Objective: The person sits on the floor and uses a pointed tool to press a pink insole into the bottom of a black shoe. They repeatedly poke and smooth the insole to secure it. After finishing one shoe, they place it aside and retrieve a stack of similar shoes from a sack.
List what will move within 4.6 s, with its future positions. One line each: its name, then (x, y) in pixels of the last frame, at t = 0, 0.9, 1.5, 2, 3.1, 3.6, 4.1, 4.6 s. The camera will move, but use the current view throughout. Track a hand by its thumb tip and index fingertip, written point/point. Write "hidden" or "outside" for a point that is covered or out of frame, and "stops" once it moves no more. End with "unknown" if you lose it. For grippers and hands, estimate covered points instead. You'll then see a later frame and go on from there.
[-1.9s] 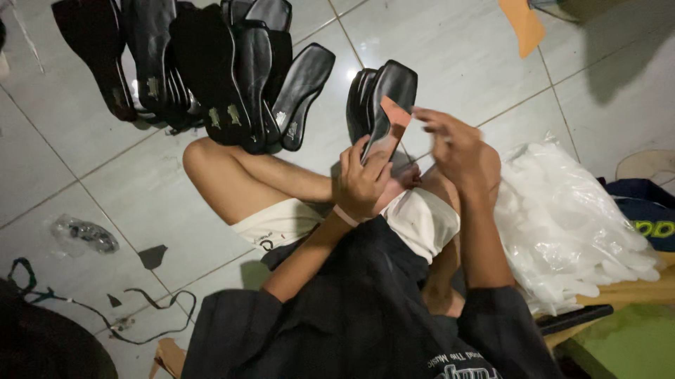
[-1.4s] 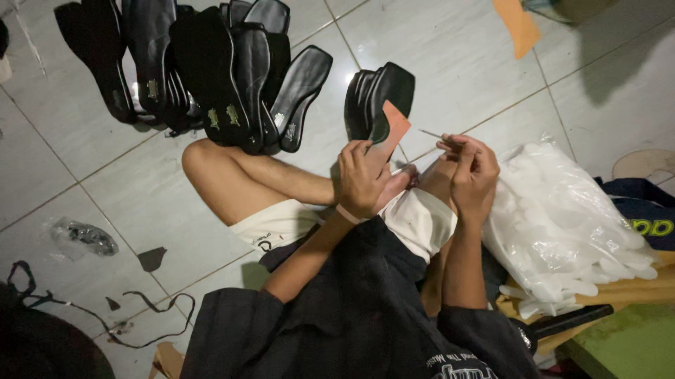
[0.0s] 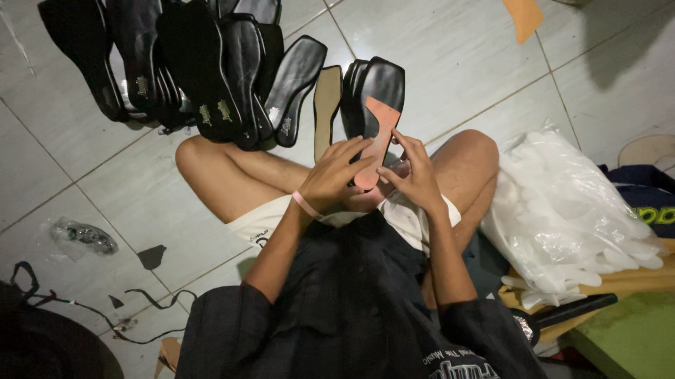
pink insole-shaped template: (380, 142) (379, 156) (372, 156) (364, 158) (366, 156) (366, 156) (362, 156) (358, 155)
thin pointed tool: hidden (399, 170) (372, 154) hidden (408, 164) hidden hidden hidden
left hand: (362, 194)/(375, 157) (369, 212)/(376, 175) (371, 198)/(368, 169) (372, 197)/(360, 171) (378, 191)/(357, 172) (347, 212)/(358, 165) (348, 207)/(354, 169) (350, 205)/(356, 171)
right hand: (378, 172)/(394, 130) (379, 179)/(399, 140) (385, 154)/(375, 151) (375, 139)/(365, 131) (435, 157)/(425, 163) (366, 178)/(386, 134) (357, 186)/(380, 137) (355, 187)/(376, 137)

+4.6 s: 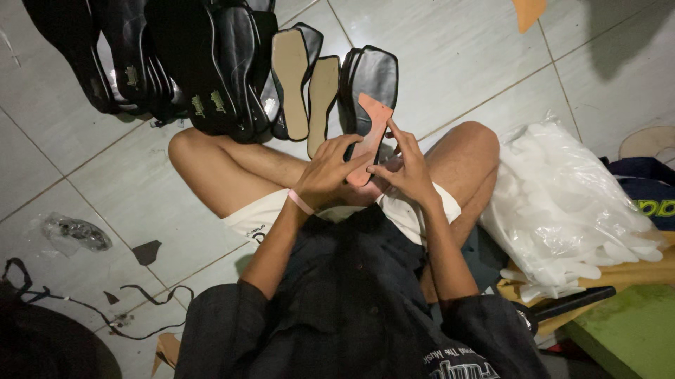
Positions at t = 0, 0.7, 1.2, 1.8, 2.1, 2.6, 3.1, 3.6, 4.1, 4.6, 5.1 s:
pink insole-shaped template: (372, 138) (370, 134) (375, 131) (367, 129) (338, 127) (371, 134) (375, 139) (374, 139) (373, 139) (378, 139) (379, 137)
thin pointed tool: hidden (408, 122) (374, 134) (417, 101) (431, 116) (423, 139) (416, 144) (409, 148) (403, 152) (382, 133) (379, 138)
black insole with gold logo: (371, 103) (371, 103) (371, 103) (369, 100) (339, 97) (273, 112) stops
left hand: (364, 190)/(371, 154) (365, 192)/(373, 162) (362, 187)/(374, 160) (372, 159)/(361, 139) (337, 151)/(326, 138) (387, 168)/(367, 151) (357, 188)/(375, 147) (359, 198)/(371, 153) (364, 194)/(377, 160) (369, 186)/(379, 162) (367, 187)/(380, 164)
right hand: (368, 172)/(391, 119) (423, 125)/(410, 126) (381, 133)/(374, 129) (444, 103)/(431, 100) (463, 118)/(448, 115) (451, 129)/(438, 131) (376, 156)/(403, 110) (375, 158)/(392, 113) (384, 163)/(402, 118) (403, 134)/(392, 128) (389, 136)/(381, 132)

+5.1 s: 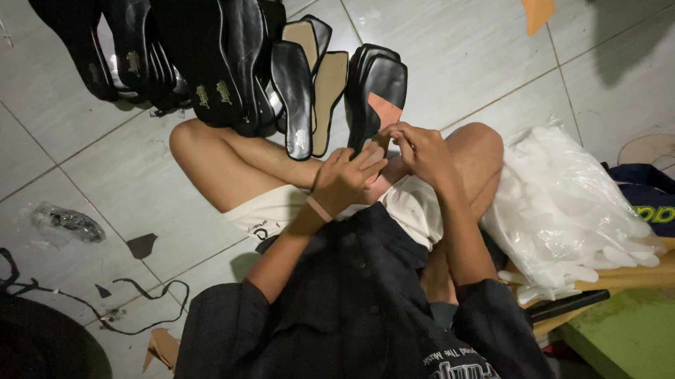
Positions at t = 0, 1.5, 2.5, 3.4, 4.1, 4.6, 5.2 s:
pink insole-shaped template: (384, 133) (387, 135) (381, 136) (383, 137) (385, 136) (350, 128) (355, 130)
thin pointed tool: (384, 134) (425, 143) hidden (382, 136) (409, 123) (430, 113) (432, 126)
black insole with tan underside: hidden (380, 110) (380, 110) (380, 110) (380, 110) (341, 115) (362, 107)
left hand: (369, 184)/(384, 160) (402, 166)/(377, 142) (366, 190)/(382, 153) (368, 184)/(379, 156) (371, 186)/(378, 155) (350, 151)/(341, 138) (370, 152)/(350, 130)
right hand: (394, 132)/(386, 128) (449, 124)/(436, 127) (385, 150)/(402, 106) (397, 136)/(388, 131) (383, 111)/(376, 100) (461, 115)/(446, 112) (463, 128)/(448, 123)

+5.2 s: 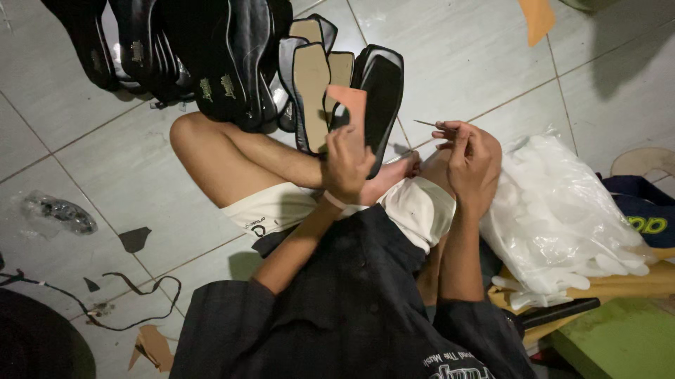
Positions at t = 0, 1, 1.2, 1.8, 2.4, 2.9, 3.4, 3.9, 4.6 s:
pink insole-shaped template: (354, 126) (384, 131) (385, 132) (382, 134) (379, 136) (381, 135) (382, 134) (375, 126) (352, 112)
thin pointed tool: (432, 124) hidden hidden hidden hidden (383, 135) (388, 125) (419, 108) (433, 125)
black insole with tan underside: (363, 103) (319, 84) stops
black insole with gold logo: (383, 113) (383, 113) (383, 113) (383, 113) (383, 113) (383, 113) (383, 113) (373, 101) (297, 87)
left hand: (369, 149)/(349, 126) (373, 184)/(382, 145) (369, 186)/(382, 150) (369, 186)/(380, 149) (367, 185)/(379, 151) (367, 185)/(378, 151) (372, 180)/(381, 149) (383, 152)/(377, 142) (349, 142)/(340, 124)
right hand: (463, 127)/(448, 122) (387, 154)/(401, 105) (385, 158)/(403, 105) (382, 160)/(401, 103) (402, 133)/(419, 104) (398, 133)/(388, 129) (402, 124)/(394, 118) (444, 110)/(432, 109) (460, 125)/(446, 126)

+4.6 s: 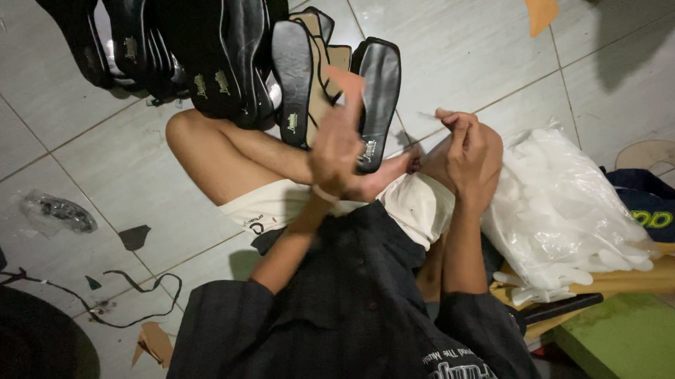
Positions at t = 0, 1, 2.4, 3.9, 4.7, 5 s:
pink insole-shaped template: (350, 105) (382, 126) (382, 123) (383, 120) (280, 101) (311, 101)
black insole with gold logo: (378, 105) (378, 105) (378, 105) (378, 105) (277, 63) (275, 84)
left hand: (348, 136)/(338, 117) (366, 176)/(379, 137) (373, 175)/(382, 136) (382, 174)/(381, 135) (284, 124)/(281, 104) (309, 125)/(306, 110)
right hand: (461, 117)/(447, 118) (381, 145)/(399, 94) (420, 106)/(410, 107) (383, 84)/(379, 81) (457, 112)/(444, 112) (472, 118)/(457, 130)

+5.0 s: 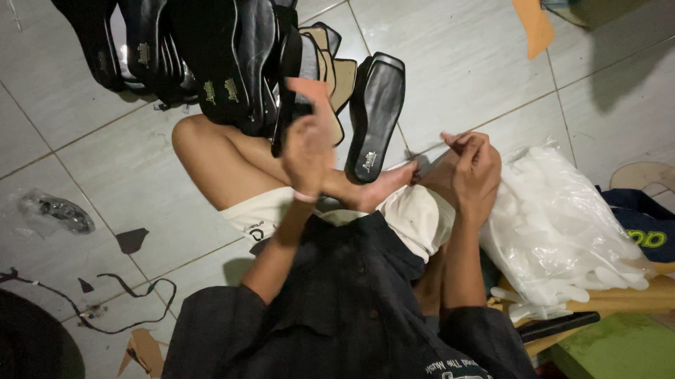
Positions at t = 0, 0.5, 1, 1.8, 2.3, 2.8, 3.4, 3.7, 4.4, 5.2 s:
pink insole-shaped template: (317, 114) (381, 138) (381, 138) (382, 139) (379, 139) (379, 136) (380, 138) (375, 135) (297, 108) (378, 138)
thin pointed tool: (439, 144) hidden hidden hidden hidden (377, 136) (398, 125) (410, 118) (426, 139) hidden
black insole with gold logo: (379, 118) (379, 118) (379, 118) (379, 118) (379, 118) (379, 118) (379, 118) (375, 113) (308, 95) (304, 104)
left hand: (315, 137)/(312, 123) (362, 182)/(373, 138) (366, 187)/(379, 150) (369, 184)/(382, 153) (366, 182)/(381, 152) (365, 186)/(376, 154) (366, 184)/(377, 153) (377, 161)/(369, 145) (295, 132)/(294, 122) (366, 187)/(378, 144)
right hand: (474, 137)/(459, 147) (395, 146)/(409, 113) (391, 144)/(401, 110) (391, 145)/(403, 110) (393, 145)/(406, 114) (393, 132)/(386, 130) (384, 114)/(377, 107) (435, 119)/(423, 116) (455, 139)/(440, 136) (384, 149)/(396, 113)

